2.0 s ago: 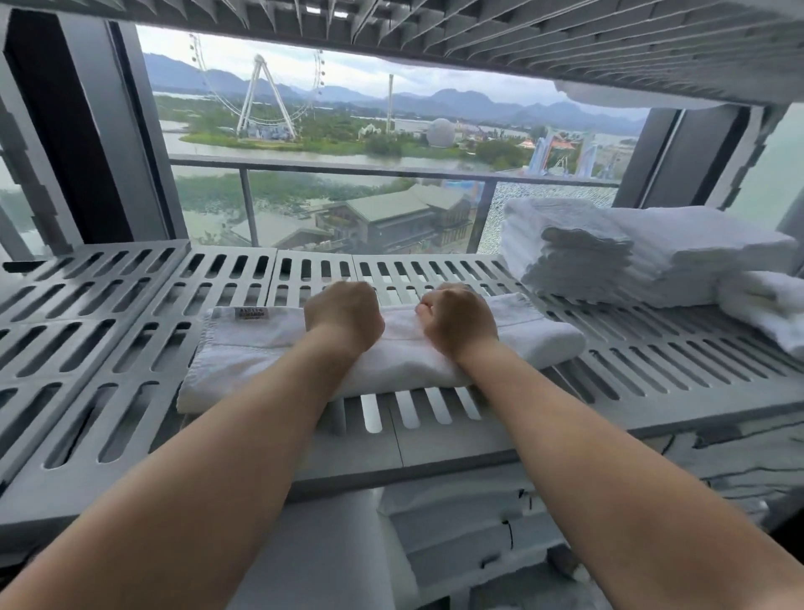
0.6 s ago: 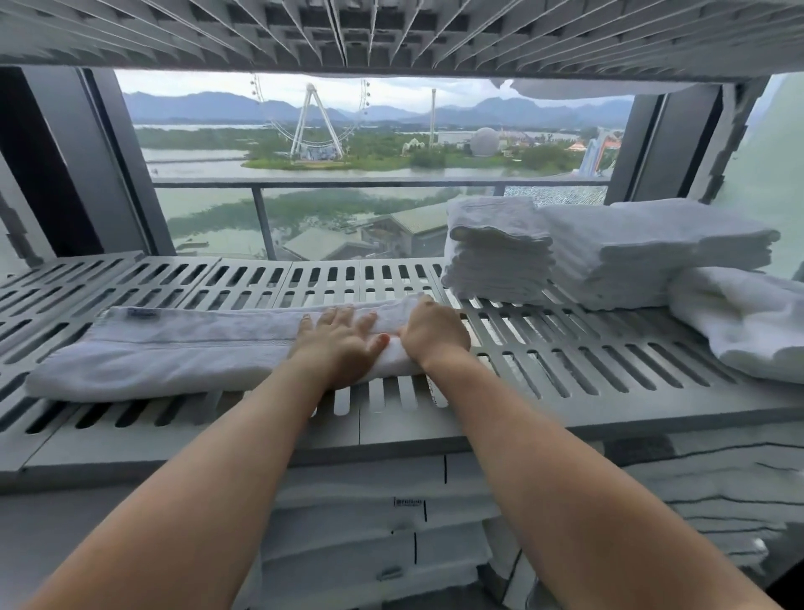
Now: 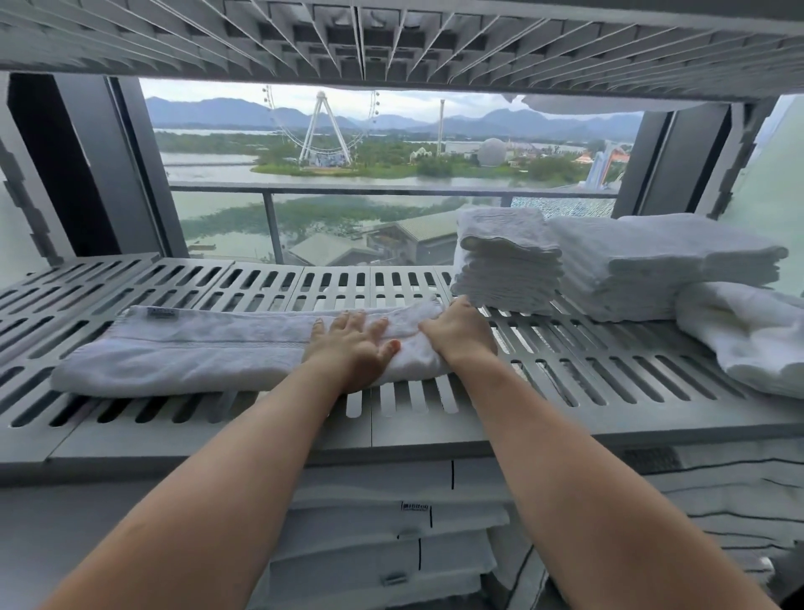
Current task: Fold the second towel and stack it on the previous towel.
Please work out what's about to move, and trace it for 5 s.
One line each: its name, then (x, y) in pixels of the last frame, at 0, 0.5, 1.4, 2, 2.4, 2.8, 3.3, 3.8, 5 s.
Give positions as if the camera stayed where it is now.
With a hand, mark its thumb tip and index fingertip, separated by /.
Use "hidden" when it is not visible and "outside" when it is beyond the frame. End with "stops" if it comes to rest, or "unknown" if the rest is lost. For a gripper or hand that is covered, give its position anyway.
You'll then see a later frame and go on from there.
white towel: (261, 348) (257, 349) (254, 349) (191, 337) (187, 331) (175, 328) (169, 342) (186, 342) (200, 353)
left hand: (396, 337)/(383, 312) (392, 335)/(380, 313) (226, 331)/(216, 316) (112, 276)/(167, 320) (83, 269)/(161, 313) (90, 268)/(126, 286) (127, 312)/(145, 304) (148, 291)/(197, 290) (173, 348)/(174, 331)
right hand: (427, 320)/(454, 313) (418, 300)/(435, 318) (307, 248)/(315, 247) (135, 279)/(151, 279) (76, 310)/(102, 294) (68, 348)/(83, 328) (138, 324)/(174, 306) (116, 342)/(180, 296) (208, 339)/(236, 354)

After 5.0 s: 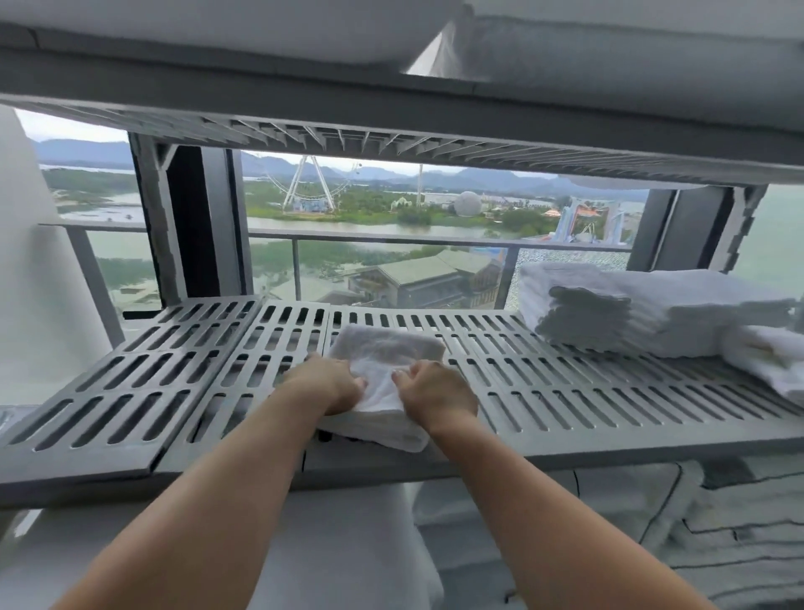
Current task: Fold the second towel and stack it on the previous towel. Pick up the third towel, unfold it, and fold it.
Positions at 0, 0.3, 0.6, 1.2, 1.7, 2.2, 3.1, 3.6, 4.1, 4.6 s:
white towel: (381, 381) (387, 381) (387, 379) (397, 366) (485, 332) (644, 293) (679, 254) (641, 269) (650, 268) (649, 268)
white towel: (773, 358) (773, 358) (773, 358) (773, 358) (773, 358) (773, 358) (773, 358) (773, 358) (773, 358) outside
left hand: (361, 376)/(342, 363) (387, 391)/(353, 366) (395, 390)/(355, 363) (389, 373)/(364, 338) (494, 336)/(465, 295) (688, 302)/(655, 262) (710, 255)/(683, 232) (682, 275)/(648, 268) (698, 278)/(669, 276) (761, 320)/(734, 316)
right hand: (400, 368)/(411, 382) (414, 385)/(429, 372) (421, 397)/(429, 376) (434, 375)/(427, 351) (543, 343)/(535, 318) (743, 311)/(732, 279) (759, 260)/(745, 236) (714, 281)/(702, 269) (719, 275)/(711, 268) (766, 318)/(773, 317)

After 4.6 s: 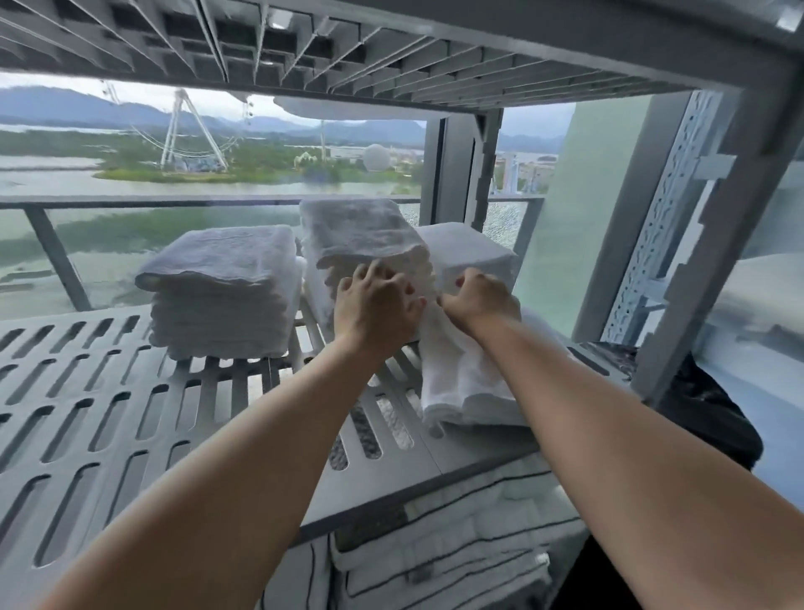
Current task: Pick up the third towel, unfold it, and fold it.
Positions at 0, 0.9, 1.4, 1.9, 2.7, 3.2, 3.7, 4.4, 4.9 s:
white towel: (475, 362) (476, 381) (257, 450) outside outside outside outside outside outside
left hand: (420, 297)/(404, 292) (418, 348)/(419, 349) (156, 357)/(164, 368) outside outside outside outside outside outside
right hand: (441, 290)/(461, 286) (491, 317)/(485, 325) (280, 318)/(294, 317) outside outside outside outside outside outside

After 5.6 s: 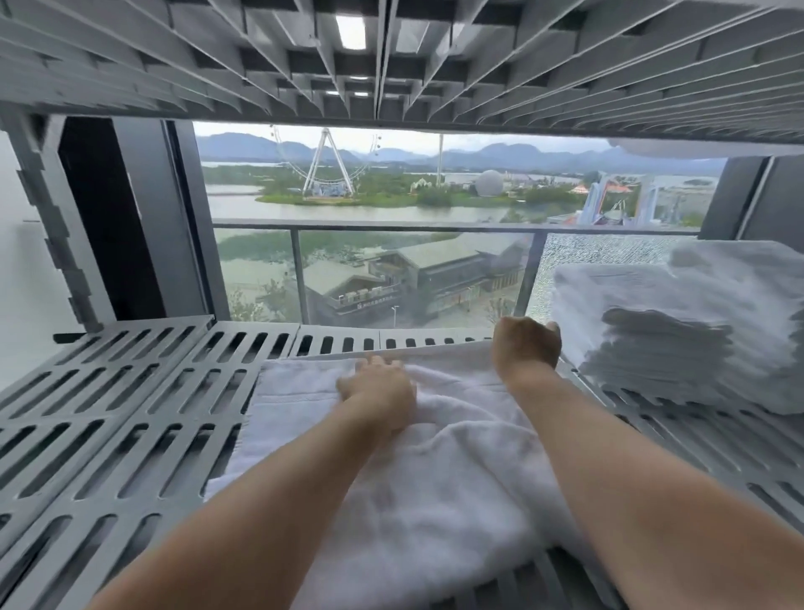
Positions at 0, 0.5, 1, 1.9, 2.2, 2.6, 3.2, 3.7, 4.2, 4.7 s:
white towel: (427, 459) (422, 458) (421, 446) (433, 459) (448, 478) (508, 569) outside outside outside (449, 594)
left hand: (408, 385)/(390, 371) (369, 356)/(372, 356) (362, 346)/(371, 347) (406, 398)/(394, 422) (398, 472)/(402, 463) (397, 576)/(393, 589) outside outside outside (391, 507)/(370, 469)
right hand: (516, 338)/(505, 346) (494, 363)/(483, 358) (491, 340)/(484, 337) (457, 375)/(471, 388) (488, 456)/(506, 439) (577, 536)/(595, 492) outside outside outside (543, 517)/(510, 477)

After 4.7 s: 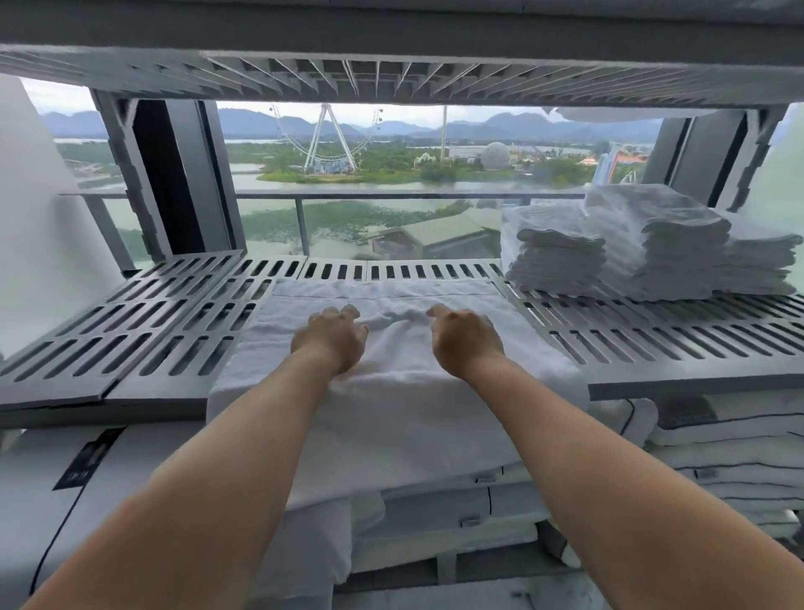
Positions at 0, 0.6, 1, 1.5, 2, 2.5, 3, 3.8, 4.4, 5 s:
white towel: (396, 371) (386, 362) (383, 349) (383, 348) (381, 339) (374, 330) (379, 336) (380, 332) (394, 332) (384, 313)
left hand: (363, 324)/(353, 314) (367, 309)/(349, 292) (378, 298)/(348, 283) (365, 294)/(341, 281) (361, 299)/(353, 298) (364, 341)/(358, 323) (352, 426)/(356, 361) (338, 370)/(324, 371) (338, 325)/(320, 330) (345, 281)/(329, 282)
right hand: (445, 325)/(433, 312) (403, 307)/(417, 291) (399, 294)/(419, 279) (402, 294)/(430, 281) (396, 306)/(403, 315) (395, 340)/(400, 338) (414, 422)/(408, 377) (442, 377)/(439, 376) (459, 327)/(468, 337) (433, 282)/(437, 289)

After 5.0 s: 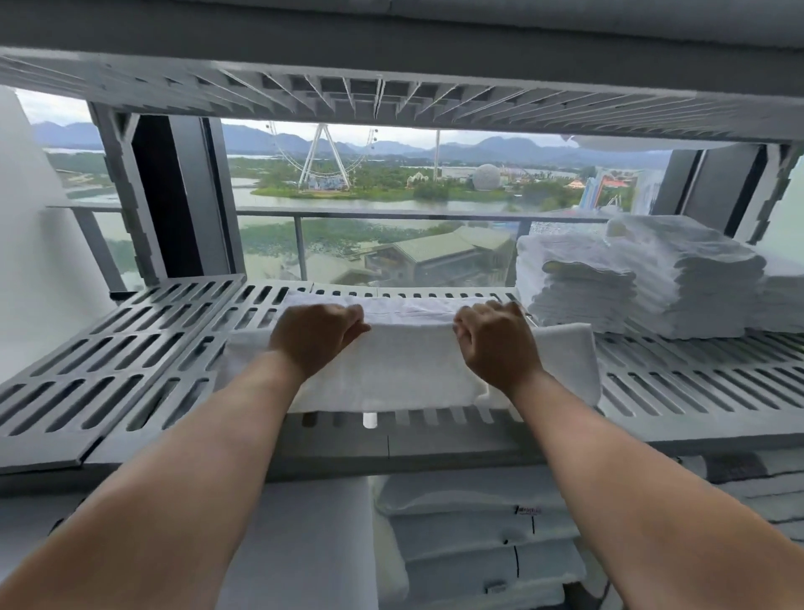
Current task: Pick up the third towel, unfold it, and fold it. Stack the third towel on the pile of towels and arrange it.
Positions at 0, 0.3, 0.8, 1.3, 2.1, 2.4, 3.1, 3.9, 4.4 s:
left hand: (367, 319)/(347, 319) (369, 332)/(354, 337) (366, 317)/(355, 324) (367, 319)/(353, 324) (362, 324)/(349, 329) (369, 327)/(353, 329) (419, 349)/(392, 353) (398, 364)/(363, 343) (393, 344)/(376, 327)
right hand: (464, 322)/(466, 329) (453, 344)/(457, 348) (453, 316)/(459, 318) (452, 326)/(460, 326) (455, 323)/(452, 327) (455, 337)/(456, 341) (431, 348)/(438, 340) (468, 363)/(460, 352) (418, 335)/(416, 341)

